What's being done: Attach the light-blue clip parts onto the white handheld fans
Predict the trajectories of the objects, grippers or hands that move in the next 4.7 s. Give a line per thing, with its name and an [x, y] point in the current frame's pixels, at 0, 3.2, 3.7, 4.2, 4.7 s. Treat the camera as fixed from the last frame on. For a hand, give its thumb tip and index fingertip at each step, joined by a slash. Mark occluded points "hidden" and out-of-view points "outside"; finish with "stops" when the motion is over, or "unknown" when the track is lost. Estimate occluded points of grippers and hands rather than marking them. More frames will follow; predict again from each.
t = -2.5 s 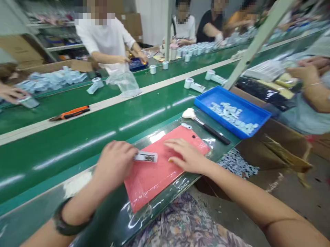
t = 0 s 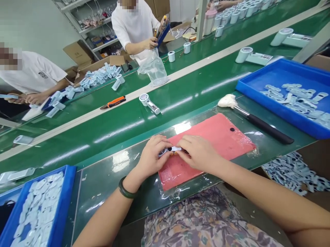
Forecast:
white handheld fan: [168, 150] [140, 106] stops
white handheld fan: hidden [93, 136] [184, 155] [176, 156] [175, 157]
light-blue clip part: hidden [196, 129] [200, 139] [180, 147] [180, 156]
left hand: [173, 153]/[174, 149] [108, 141]/[111, 129] [176, 161]/[180, 150] [179, 161]/[177, 149] [176, 157]/[179, 155]
right hand: [176, 149]/[178, 151] [194, 130]/[189, 127] [200, 144]/[195, 135] [188, 148]/[182, 147] [185, 156]/[183, 158]

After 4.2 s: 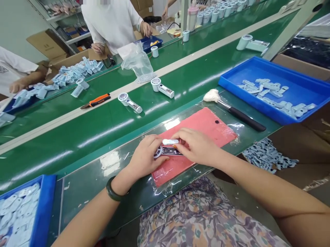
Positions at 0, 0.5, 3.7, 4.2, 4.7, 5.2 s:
white handheld fan: [167, 151] [164, 153] hidden hidden [126, 105] [126, 105]
white handheld fan: hidden hidden outside [125, 132] [174, 142] [171, 144]
light-blue clip part: [171, 142] [171, 150] hidden hidden hidden hidden
light-blue clip part: hidden hidden hidden hidden [197, 129] [182, 137]
left hand: [170, 156]/[168, 144] [167, 152]/[169, 150] [16, 180]/[6, 181] [106, 143]/[109, 132] [179, 147]/[180, 140] [170, 149]/[169, 138]
right hand: [178, 143]/[173, 142] [176, 151]/[173, 153] unknown

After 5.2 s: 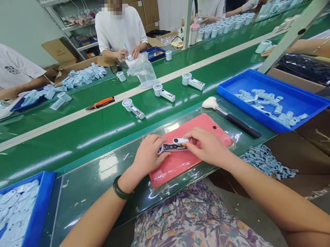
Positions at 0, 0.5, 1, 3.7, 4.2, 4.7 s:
white handheld fan: [170, 148] [165, 149] [172, 157] [148, 111] stops
light-blue clip part: [180, 141] [170, 147] [175, 154] hidden hidden hidden
cardboard box of clip parts: [276, 168] [276, 168] [276, 168] [256, 157] [259, 155] [277, 160]
left hand: [169, 152]/[168, 141] [167, 148]/[170, 146] [170, 159]/[173, 153] unknown
right hand: [187, 142]/[184, 142] [174, 144]/[175, 148] [176, 156]/[167, 151] [287, 178]/[292, 181] [281, 177]/[286, 181] [279, 177]/[284, 181]

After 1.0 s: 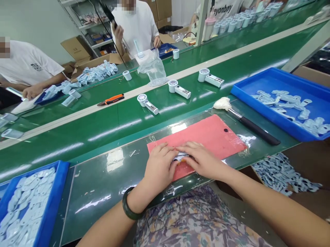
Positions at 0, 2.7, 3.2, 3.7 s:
white handheld fan: [179, 157] [156, 108] stops
cardboard box of clip parts: [289, 178] [270, 164] [273, 162] [296, 170]
right hand: [183, 156]/[173, 151] [307, 191]/[313, 194] [299, 189]/[305, 193] [297, 188]/[302, 193]

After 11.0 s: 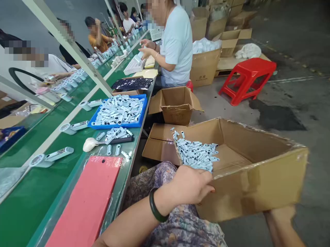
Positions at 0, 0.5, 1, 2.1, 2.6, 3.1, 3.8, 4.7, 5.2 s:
cardboard box of clip parts: [237, 168] [250, 173] [204, 150] [220, 163] [214, 155] [207, 147] [168, 146] [171, 141] [166, 141]
light-blue clip part: hidden hidden hidden [172, 124] [173, 129] [157, 139] [142, 174] [70, 193] hidden
left hand: [213, 194]/[203, 188] [239, 234]/[237, 236] [201, 190]/[202, 188] [172, 134]/[174, 134] [174, 130]/[171, 130] [159, 139]/[159, 140] [143, 172]/[145, 172] [89, 190]/[89, 184] [102, 135]/[100, 134]

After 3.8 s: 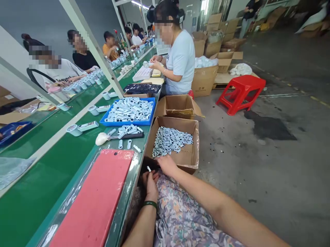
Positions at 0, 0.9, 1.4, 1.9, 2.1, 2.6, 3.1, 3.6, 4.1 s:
light-blue clip part: [149, 169] [104, 163] hidden hidden hidden hidden hidden hidden hidden
bunch of light-blue clip parts: [126, 131] [126, 131] [125, 132] [123, 131] [120, 128] [117, 111] [135, 110] hidden hidden
left hand: [149, 168]/[151, 168] [116, 165]/[113, 163] [115, 128]/[113, 128] [120, 130]/[121, 131] [119, 125]/[121, 127] [109, 104]/[114, 111] [137, 117]/[137, 107] [128, 117]/[128, 109] [119, 111]/[118, 106]
right hand: [157, 165]/[157, 160] [175, 152]/[174, 148] [130, 136]/[136, 128] [121, 139]/[124, 128] [120, 137]/[121, 127] [115, 120]/[113, 107] [139, 104]/[134, 102] [120, 105]/[119, 107] [130, 109]/[127, 105]

